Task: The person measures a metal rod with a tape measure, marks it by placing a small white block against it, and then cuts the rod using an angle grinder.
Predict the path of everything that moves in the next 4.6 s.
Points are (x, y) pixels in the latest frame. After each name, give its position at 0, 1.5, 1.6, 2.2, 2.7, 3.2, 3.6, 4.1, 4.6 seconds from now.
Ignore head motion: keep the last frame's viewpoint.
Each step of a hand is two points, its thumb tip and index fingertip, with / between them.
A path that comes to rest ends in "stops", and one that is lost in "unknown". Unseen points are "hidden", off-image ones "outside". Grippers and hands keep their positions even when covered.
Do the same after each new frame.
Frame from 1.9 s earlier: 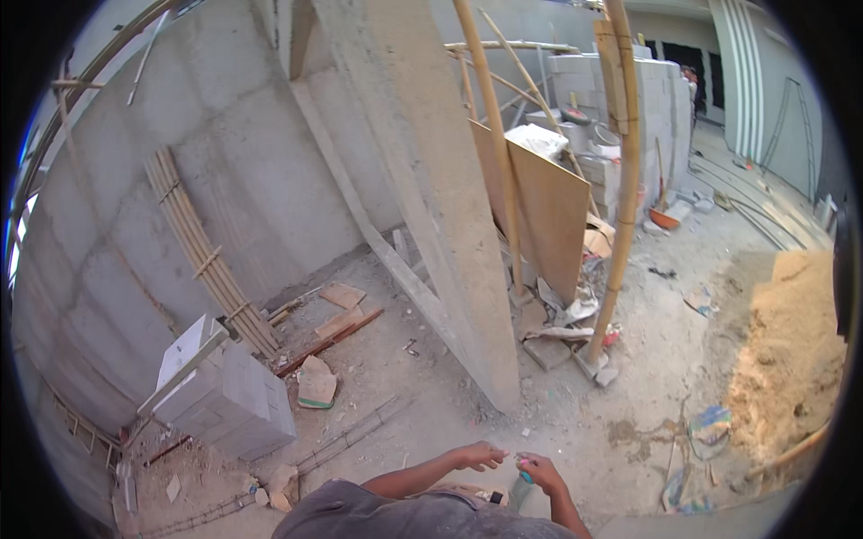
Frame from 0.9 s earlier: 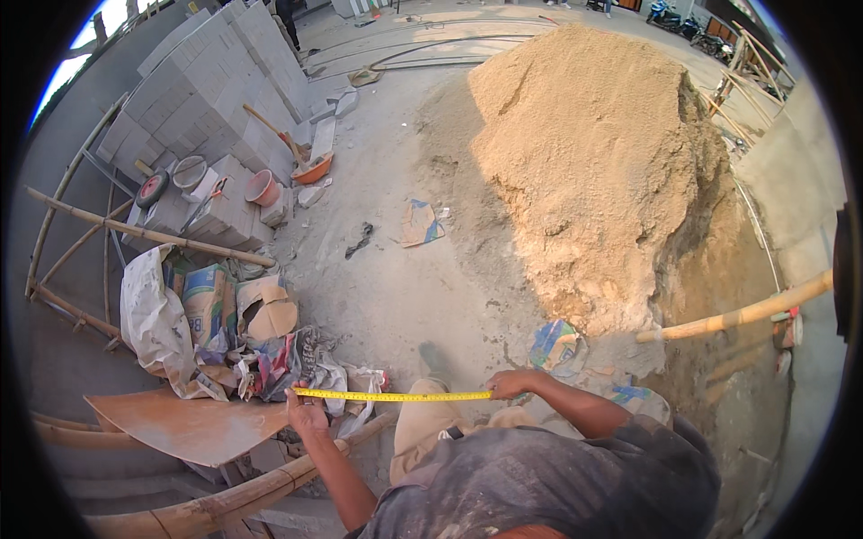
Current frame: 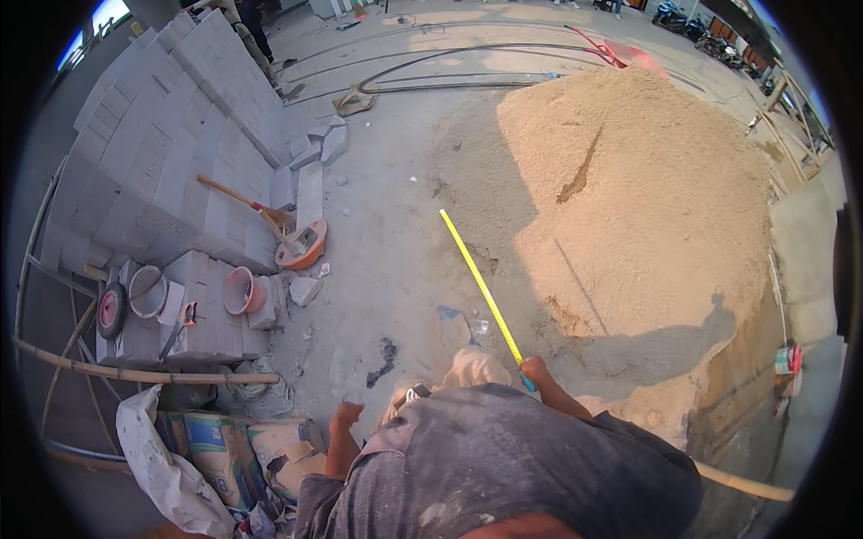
tape measure with teal and pink case: (529, 381) (441, 78) (430, 75) (378, 82) (369, 89) (376, 98) (403, 66) (431, 59) (427, 36)
white concrete block piece: (318, 132) (318, 132) (318, 132) (318, 132) (320, 141) (316, 118) (331, 85) (350, 51) (367, 24)
left hand: (362, 409)/(357, 410) (327, 153)/(324, 161) (327, 131)/(326, 137) (334, 125)/(328, 137) (330, 147)/(315, 159) (322, 131)/(306, 132) (333, 83)/(318, 85) (357, 54)/(344, 58) (370, 27)/(359, 32)
right hand: (518, 378)/(521, 375) (437, 73)/(437, 76) (428, 69)/(429, 72) (375, 82)/(374, 84) (369, 92)/(367, 94) (375, 99)/(373, 102) (406, 62)/(403, 65) (430, 57)/(431, 59) (429, 34)/(428, 37)

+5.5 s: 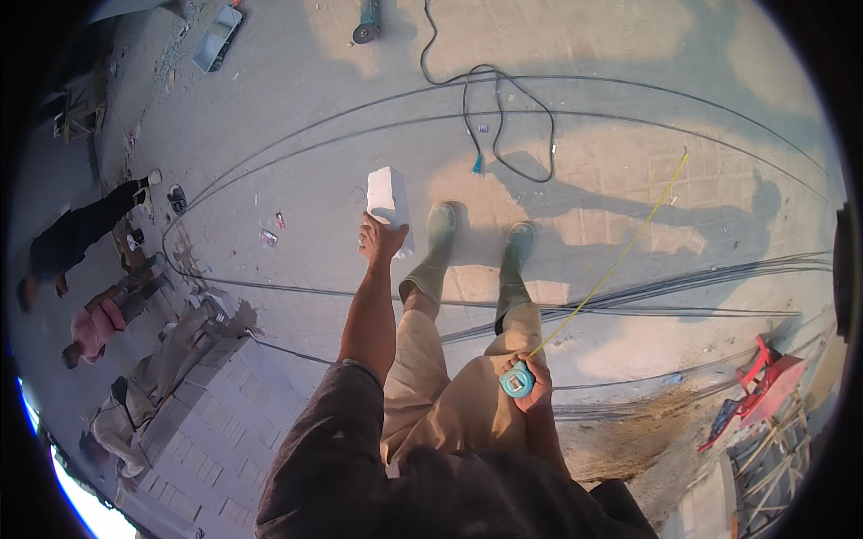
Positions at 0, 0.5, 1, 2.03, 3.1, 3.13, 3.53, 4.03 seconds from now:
tape measure with teal and pink case: (516, 380) (496, 363) (532, 330) hidden hidden hidden hidden hidden
white concrete block piece: (387, 205) (409, 172) stops
left hand: (408, 233)/(361, 217) (438, 280)/(418, 263) (601, 264)/(589, 266) unknown
right hand: (533, 363)/(523, 360) (515, 345)/(503, 342) (548, 304)/(537, 297) (761, 355)/(756, 345) unknown

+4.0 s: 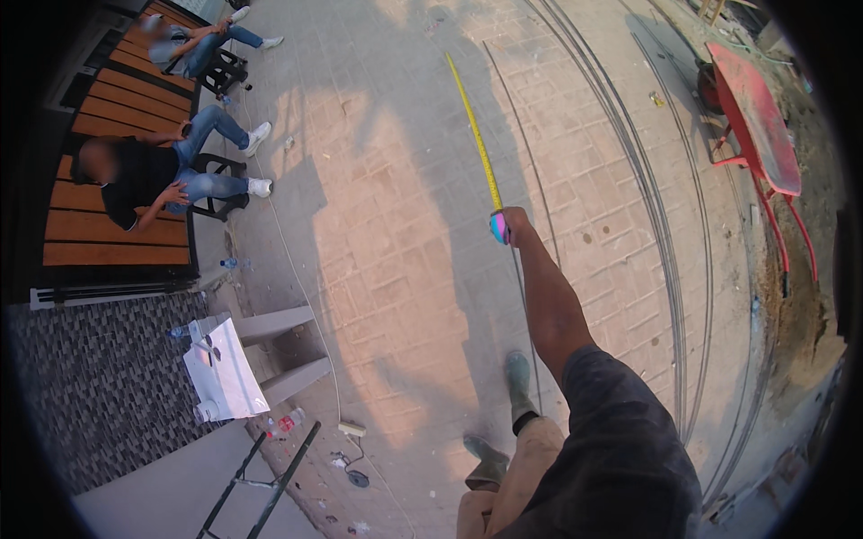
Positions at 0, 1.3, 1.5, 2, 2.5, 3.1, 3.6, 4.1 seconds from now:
tape measure with teal and pink case: (500, 228) outside outside outside outside outside outside outside
left hand: (425, 433)/(425, 434) (367, 458)/(364, 447) (396, 480)/(393, 468) outside outside outside outside outside
right hand: (494, 210)/(493, 217) outside outside outside outside outside outside outside

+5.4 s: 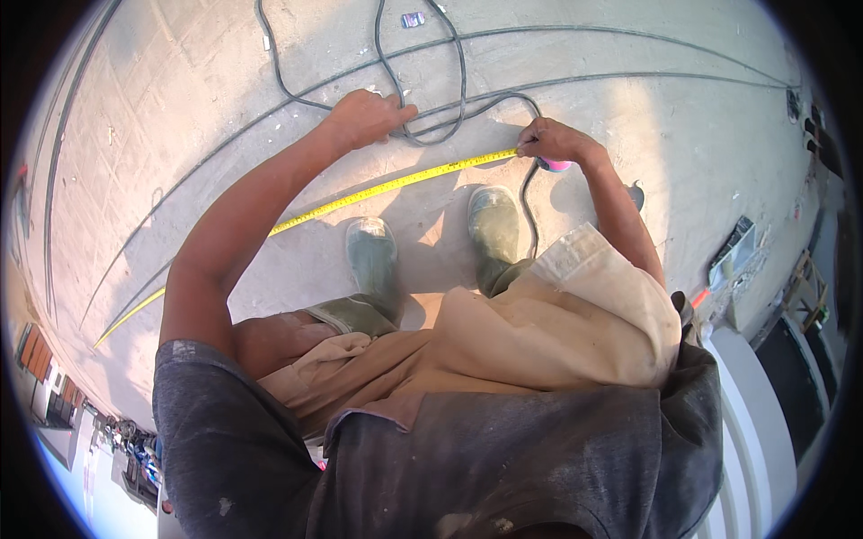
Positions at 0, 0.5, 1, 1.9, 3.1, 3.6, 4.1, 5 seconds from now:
tape measure with teal and pink case: (553, 162) (551, 157) (541, 130) (535, 114) (530, 99) (529, 100) (530, 102) (504, 210)
pair of long thin metal rods: (425, 81) (425, 81) (425, 81) (431, 60) (407, 95) (401, 97) (400, 98) (392, 105)
black power cord with teal plug: (411, 94) outside (659, 150) stops
left hand: (383, 136)/(398, 114) outside (476, 46)/(463, 40) (425, 77)/(412, 71) (390, 105)/(385, 98) (395, 109)/(386, 99) (395, 111)/(389, 108) (400, 112)/(391, 113)
right hand: (524, 154)/(523, 150) (521, 149)/(523, 145) (512, 121)/(514, 121) (507, 98)/(511, 96) (505, 87)/(509, 86) (505, 88)/(508, 85) (505, 89)/(507, 87) (467, 201)/(467, 195)

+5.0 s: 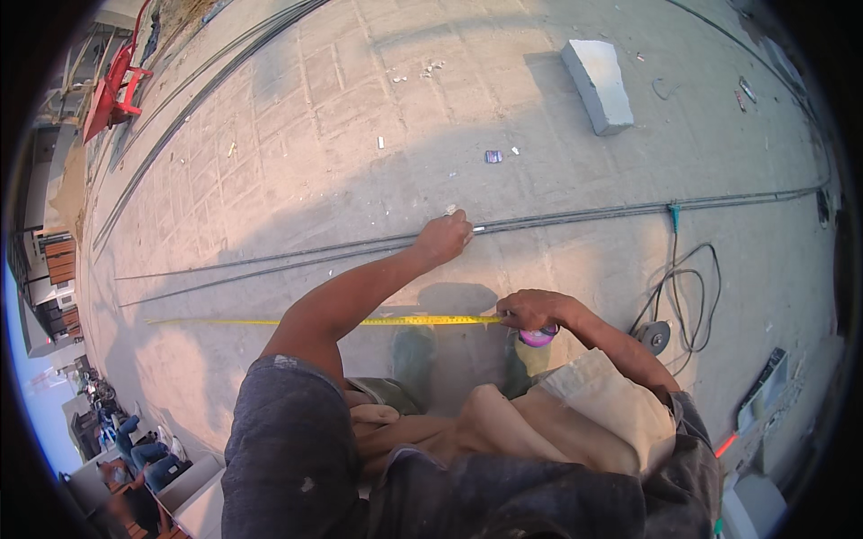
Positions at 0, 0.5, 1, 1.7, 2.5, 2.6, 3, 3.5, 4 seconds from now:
tape measure with teal and pink case: (537, 334) (561, 323) (566, 309) (598, 302) stops
small chalky stone: hidden hidden hidden (471, 69) (478, 183) (490, 227) (481, 220) (486, 265) (490, 307)
right hand: (508, 323)/(509, 319) (526, 319)/(526, 310) (552, 284)/(562, 282) (475, 78)/(472, 76) (477, 188)/(480, 186) (492, 234)/(495, 230) (483, 219)/(488, 219) (482, 234)/(482, 233) (516, 232)/(518, 221)

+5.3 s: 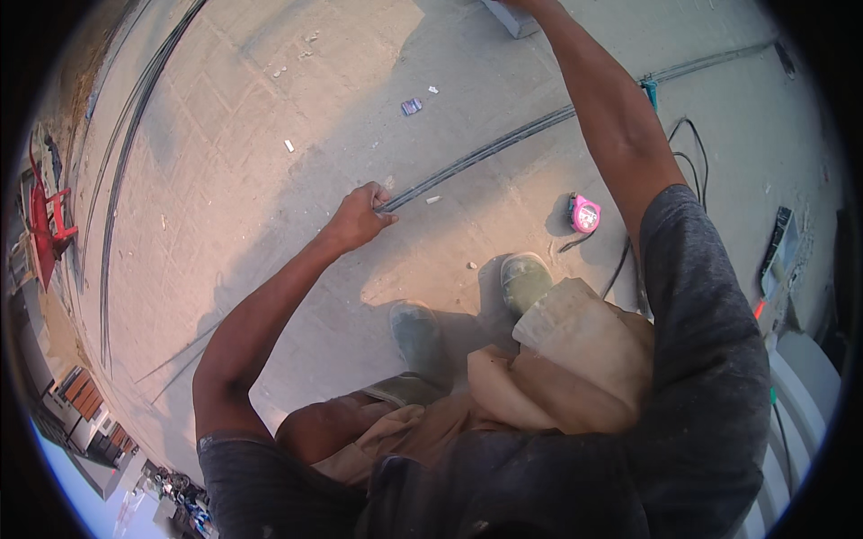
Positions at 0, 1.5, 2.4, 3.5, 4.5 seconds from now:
white concrete block piece: (512, 15) (387, 163) (346, 168) (358, 145) (352, 146)
pair of long thin metal rods: (387, 206) (361, 166) (359, 169) (351, 161) (349, 155)
left hand: (394, 217)/(381, 199) (363, 178)/(344, 153) (363, 177)/(362, 163) (377, 161)/(379, 157) (373, 151)/(368, 144)
right hand: outside (419, 222)/(446, 166) (380, 228)/(372, 163) (409, 192)/(390, 151) (406, 183)/(386, 139)

